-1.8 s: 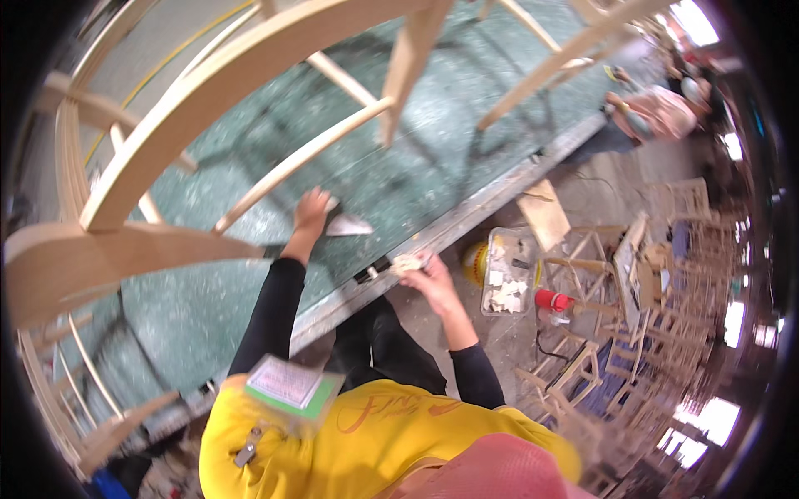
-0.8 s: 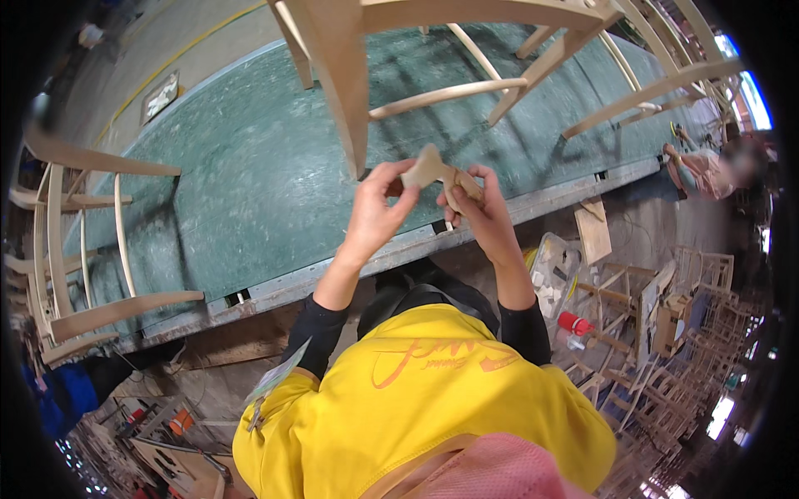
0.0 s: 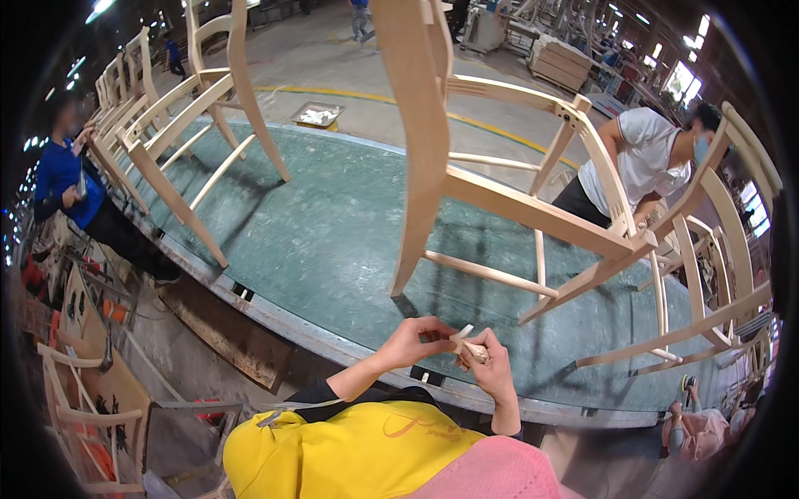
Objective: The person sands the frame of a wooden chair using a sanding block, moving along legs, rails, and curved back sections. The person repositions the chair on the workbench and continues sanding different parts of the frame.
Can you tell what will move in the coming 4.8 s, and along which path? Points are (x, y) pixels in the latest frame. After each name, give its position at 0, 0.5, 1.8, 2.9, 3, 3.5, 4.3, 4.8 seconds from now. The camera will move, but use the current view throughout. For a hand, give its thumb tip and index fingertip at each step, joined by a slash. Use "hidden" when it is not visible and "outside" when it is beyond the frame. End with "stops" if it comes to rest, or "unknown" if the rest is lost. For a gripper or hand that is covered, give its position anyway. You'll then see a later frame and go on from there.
wooden chair frame: (499, 187) (499, 187) (499, 187) (499, 187) (499, 187) (499, 187) (499, 187) (483, 185)
small white sanding block: (461, 334) (454, 321) (418, 324) (414, 324) (414, 324) (414, 323) (433, 330) (626, 263)
crumpled beige sandpaper wad: (476, 353) (476, 349) (630, 277) (624, 281) (628, 277) (625, 279) (626, 291) (640, 194)
left hand: (450, 347)/(451, 337) (443, 322)/(446, 323) (407, 322)/(410, 323) (405, 320)/(408, 323) (404, 320)/(407, 323) (405, 320)/(407, 321) (427, 330)/(427, 326) (621, 269)/(626, 258)
right hand: (462, 347)/(469, 347) (469, 340)/(476, 344) (630, 259)/(632, 270) (624, 265)/(628, 272) (628, 261)/(631, 269) (626, 262)/(629, 272) (624, 275)/(628, 283) (632, 194)/(639, 194)

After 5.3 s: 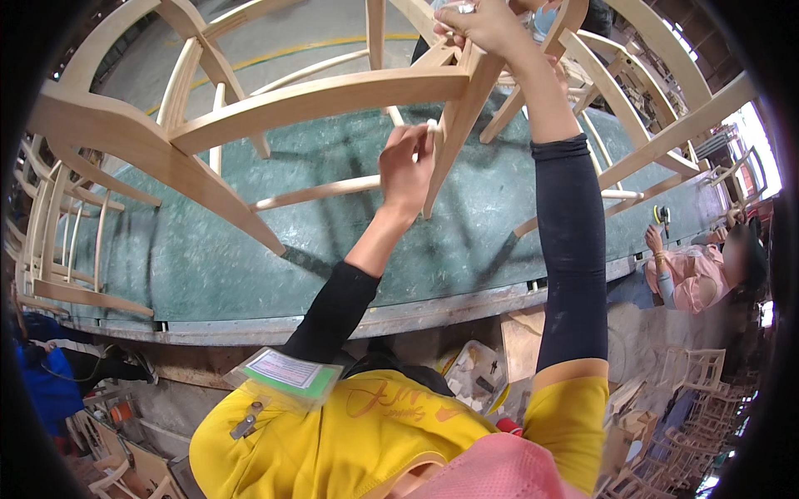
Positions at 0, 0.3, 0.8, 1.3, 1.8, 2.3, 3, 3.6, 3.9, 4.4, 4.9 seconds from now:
wooden chair frame: (268, 109) (264, 110) (268, 109) (263, 110) (275, 104) (305, 95) (246, 116) (181, 98) (164, 98) (181, 105) (190, 135)
small white sanding block: (431, 127) (469, 83) (470, 72) (464, 81) (467, 93) (283, 213) (206, 287) (215, 113) (230, 76) (202, 108) (146, 170)
crumpled beige sandpaper wad: (458, 9) (457, 8) (448, 24) (469, 8) (479, 11) (511, 11) hidden hidden (289, 46) (320, 46) (273, 36)
left hand: (431, 138)/(429, 129) (466, 93)/(466, 84) (463, 92)/(462, 74) (458, 93)/(460, 78) (458, 117)/(461, 99) (398, 199)/(399, 185) (206, 290)/(209, 287) (206, 109)/(218, 107) (228, 69)/(240, 68) (196, 101)/(209, 103) (140, 171)/(151, 166)
right hand: (443, 14)/(460, 10) (437, 10)/(458, 6) (441, 12)/(459, 8) (445, 11)/(465, 3) (457, 19)/(467, 18) (484, 9)/(492, 12) outside (286, 47)/(310, 42) (277, 43)/(296, 45) (304, 37)/(320, 38) (259, 45)/(273, 40)

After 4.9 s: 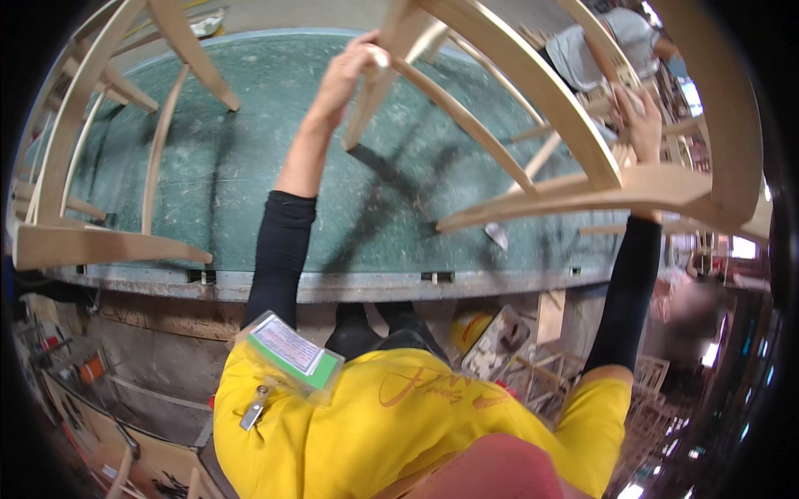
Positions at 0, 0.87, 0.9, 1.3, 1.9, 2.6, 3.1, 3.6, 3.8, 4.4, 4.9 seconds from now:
wooden chair frame: (556, 106) (566, 128) (542, 130) (554, 112) (526, 73) (494, 53) (489, 47) (575, 102) stops
small white sanding block: (377, 57) (361, 259) (360, 258) (367, 239) (368, 256) hidden hidden (591, 250) (554, 284) (452, 278) (437, 273)
crumpled beige sandpaper wad: (634, 102) (639, 106) (639, 104) (639, 105) (628, 99) (601, 82) (653, 149) (704, 277) (703, 266) (726, 248) (728, 244)
left hand: (368, 53)/(388, 57) (362, 256)/(361, 250) (361, 255)/(359, 250) (368, 241)/(364, 233) (372, 259)/(366, 252) (607, 225)/(614, 221) (608, 205)/(609, 202) (584, 244)/(590, 239) (541, 287)/(556, 275) (449, 287)/(449, 273) (434, 283)/(432, 268)
right hand: (621, 92)/(619, 91) (623, 92)/(626, 89) (624, 92)/(627, 87) (630, 93)/(633, 84) (619, 86)/(618, 89) (590, 83)/(588, 79) (624, 81)/(630, 79) (718, 256)/(718, 257) (718, 242)/(716, 249) (741, 223)/(731, 237) (741, 221)/(732, 232)

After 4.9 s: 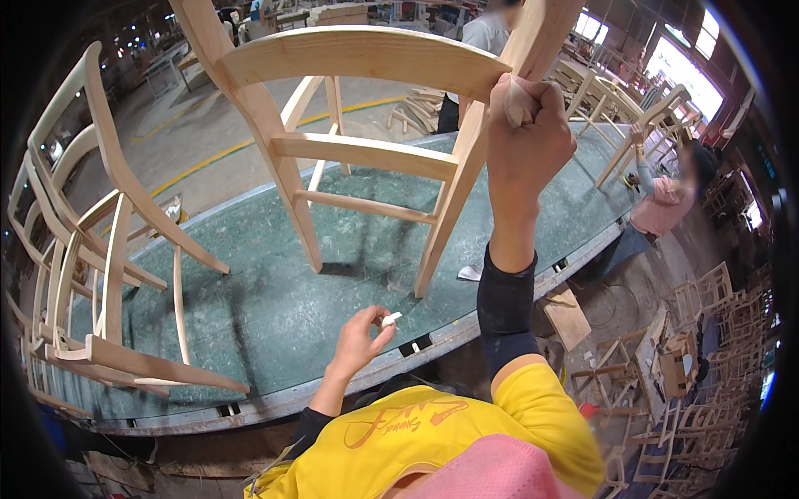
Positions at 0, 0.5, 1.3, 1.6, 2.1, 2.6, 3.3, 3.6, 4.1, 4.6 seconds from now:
wooden chair frame: (368, 147) (368, 147) (367, 145) (362, 147) (363, 142) (362, 148) (270, 181) (301, 210) (288, 236) (289, 238)
small white sanding block: (391, 319) (384, 296) (461, 148) (506, 60) (505, 67) hidden hidden hidden hidden hidden
crumpled beige sandpaper wad: (518, 104) (504, 127) (516, 118) (511, 120) (510, 122) (449, 172) (381, 230) (392, 206) (390, 203) (384, 214)
left hand: (393, 328)/(386, 318) (382, 305)/(380, 292) (489, 110)/(492, 96) (499, 81)/(502, 69) (497, 91)/(500, 77) (514, 88)/(473, 23) (161, 117)/(119, 119) (200, 155)/(136, 169) (226, 200)/(170, 216) (234, 196)/(194, 211)
right hand: (499, 78)/(515, 92) (488, 107)/(500, 115) (524, 83)/(515, 87) (521, 80)/(515, 85) (521, 86)/(513, 91) (475, 116)/(467, 120) (367, 225)/(366, 226) (381, 198)/(391, 206) (384, 208)/(391, 201) (386, 218)/(392, 219)

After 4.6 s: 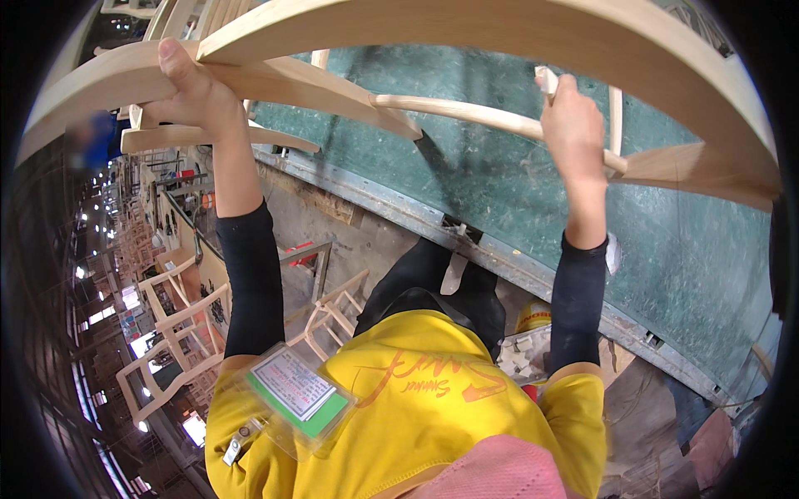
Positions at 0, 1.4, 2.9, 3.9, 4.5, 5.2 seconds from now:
wooden chair frame: (387, 31) (323, 54) (305, 66) (314, 64) (323, 65) (373, 40)
crumpled beige sandpaper wad: (547, 81) (413, 69) (398, 82) (393, 118) (396, 128) (443, 132)
left hand: (156, 57)/(148, 60) (166, 51)/(163, 48) (163, 64)/(151, 62) (165, 60)/(150, 60) (165, 59)/(150, 57) (184, 83)/(179, 55)
right hand: (543, 89)/(554, 96) (364, 93)/(373, 76) (365, 81)/(371, 75) (358, 115)/(373, 121) (367, 128)/(378, 129) (423, 146)/(429, 130)

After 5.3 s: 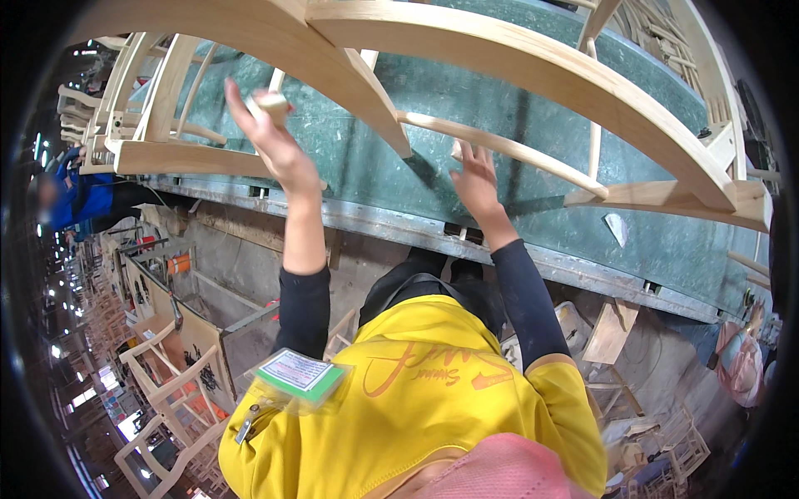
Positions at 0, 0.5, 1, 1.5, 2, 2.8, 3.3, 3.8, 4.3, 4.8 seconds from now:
wooden chair frame: (487, 44) (487, 44) (477, 36) (479, 40) (484, 59) (506, 61) (512, 58) (515, 61) (527, 55) (531, 55)
small white sanding block: (271, 106) (402, 173) (418, 109) (412, 113) (405, 100) (438, 123) (420, 143) (415, 122) (432, 138) (450, 135)
crumpled beige sandpaper wad: (459, 150) (491, 154) stops
left hand: (270, 108)/(248, 81) (399, 181)/(404, 163) outside outside outside/(236, 1) outside outside outside outside outside
right hand: (454, 169)/(462, 142) (411, 184)/(415, 163) (421, 116)/(428, 109) (414, 120)/(421, 114) (412, 107)/(412, 107) (437, 132)/(434, 128) (411, 141)/(411, 138) (414, 136)/(419, 126) (435, 146)/(440, 138) (443, 131)/(449, 125)

